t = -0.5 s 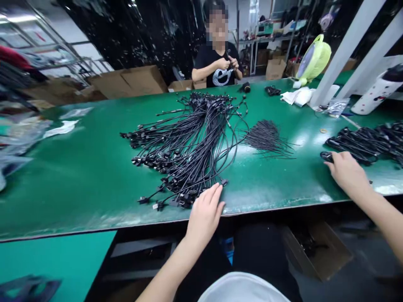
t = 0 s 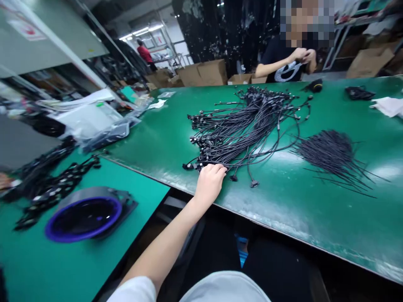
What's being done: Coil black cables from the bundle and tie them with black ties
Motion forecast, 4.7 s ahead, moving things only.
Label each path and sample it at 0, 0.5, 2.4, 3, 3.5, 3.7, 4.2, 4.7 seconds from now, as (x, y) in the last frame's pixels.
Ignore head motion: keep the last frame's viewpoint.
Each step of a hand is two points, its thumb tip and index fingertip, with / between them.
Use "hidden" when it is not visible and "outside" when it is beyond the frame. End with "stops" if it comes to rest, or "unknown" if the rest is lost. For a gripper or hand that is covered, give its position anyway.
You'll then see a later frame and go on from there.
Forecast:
black cable: hidden (256, 155) (226, 232) (205, 239) (223, 255) (228, 254) (229, 248) (227, 267)
left hand: (225, 177)/(228, 173) (236, 170)/(235, 167) (210, 276)/(232, 293) (174, 235)/(197, 234) (215, 297)/outside (199, 273)/(209, 288) (216, 240)/(225, 258) (226, 285)/(236, 299)

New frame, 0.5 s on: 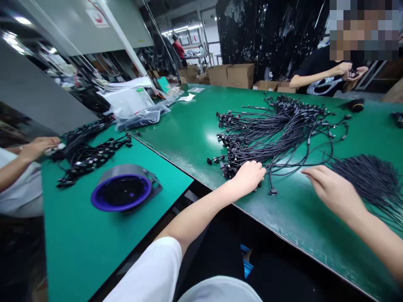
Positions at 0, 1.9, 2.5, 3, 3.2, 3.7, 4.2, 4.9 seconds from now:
black cable: (291, 167) (274, 243) (241, 242) (252, 263) (259, 264) (255, 257) (255, 276) (269, 300)
left hand: (265, 177)/(264, 174) (254, 285)/outside (211, 229)/(231, 235) outside (237, 276)/(239, 294) (243, 245)/(248, 266) (254, 295)/outside (275, 276)/outside

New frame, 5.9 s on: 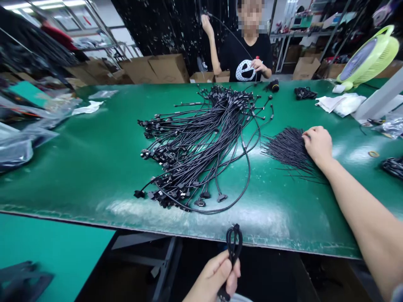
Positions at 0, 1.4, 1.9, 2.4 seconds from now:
black cable: (233, 250) (241, 280) outside outside
black twist tie: hidden hidden (232, 291) (222, 295)
left hand: (233, 260)/(237, 275) outside (214, 294)/(231, 279) (214, 274)/(237, 273)
right hand: (305, 136)/(303, 136) outside (228, 285)/(231, 292) outside

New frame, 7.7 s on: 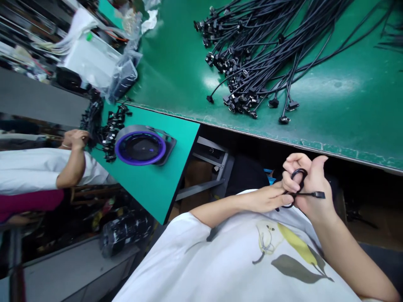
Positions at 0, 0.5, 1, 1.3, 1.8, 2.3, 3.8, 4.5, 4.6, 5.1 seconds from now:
black cable: (297, 186) (293, 193) (298, 203) (301, 192) (300, 197) (305, 185) (322, 141) (312, 159) (310, 149) (312, 166)
left hand: (296, 200)/(297, 205) (291, 192)/(305, 209) (302, 193)/(312, 209) (308, 187)/(313, 199) (315, 185)/(314, 201) (309, 184)/(298, 192) (297, 156)/(309, 155) (309, 173)/(301, 177) (309, 162)/(307, 168) (303, 168)/(325, 168)
right hand: (324, 153)/(292, 161) (307, 156)/(293, 161) (322, 145)/(305, 161) (322, 144)/(311, 159) (333, 157)/(323, 170) (308, 188)/(309, 178) (310, 166)/(297, 160) (306, 181)/(307, 177) (304, 168)/(303, 170) (314, 151)/(311, 160)

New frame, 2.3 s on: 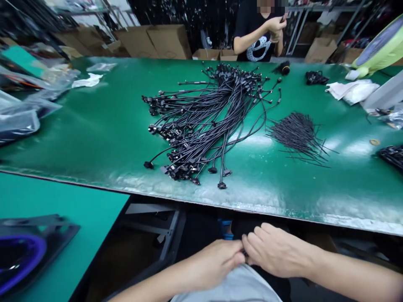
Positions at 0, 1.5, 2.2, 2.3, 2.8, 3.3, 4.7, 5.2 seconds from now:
black cable: (246, 254) (246, 209) (240, 231) (236, 223) (240, 241) (217, 258) hidden hidden
black twist tie: hidden hidden hidden hidden (241, 230) (228, 264) hidden hidden
left hand: (247, 255)/(242, 267) (231, 228)/(241, 221) (239, 250)/(236, 253) (236, 239)/(239, 241) (233, 247)/(248, 244) (216, 243)/(235, 263) (225, 197)/(234, 186) (223, 165)/(224, 153)
right hand: (249, 256)/(249, 242) (243, 235)/(232, 231) (238, 261)/(241, 252) (233, 247)/(236, 245) (239, 224)/(241, 231) (242, 281)/(240, 270) unknown

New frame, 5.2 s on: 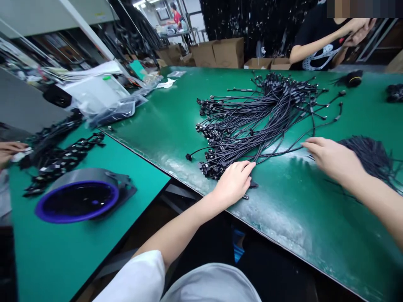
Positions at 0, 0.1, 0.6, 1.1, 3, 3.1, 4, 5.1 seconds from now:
black cable: (286, 152) (274, 154) (260, 159) (284, 139) (238, 278) (241, 287) (258, 298) (257, 254)
left hand: (252, 178)/(257, 165) (252, 181)/(255, 169) (237, 177)/(235, 175) (251, 170)/(251, 145) (234, 292)/(248, 289) outside outside (258, 262)/(254, 279)
right hand: (315, 155)/(307, 150) (292, 151)/(287, 149) (280, 153)/(278, 151) (317, 127)/(301, 121) unknown

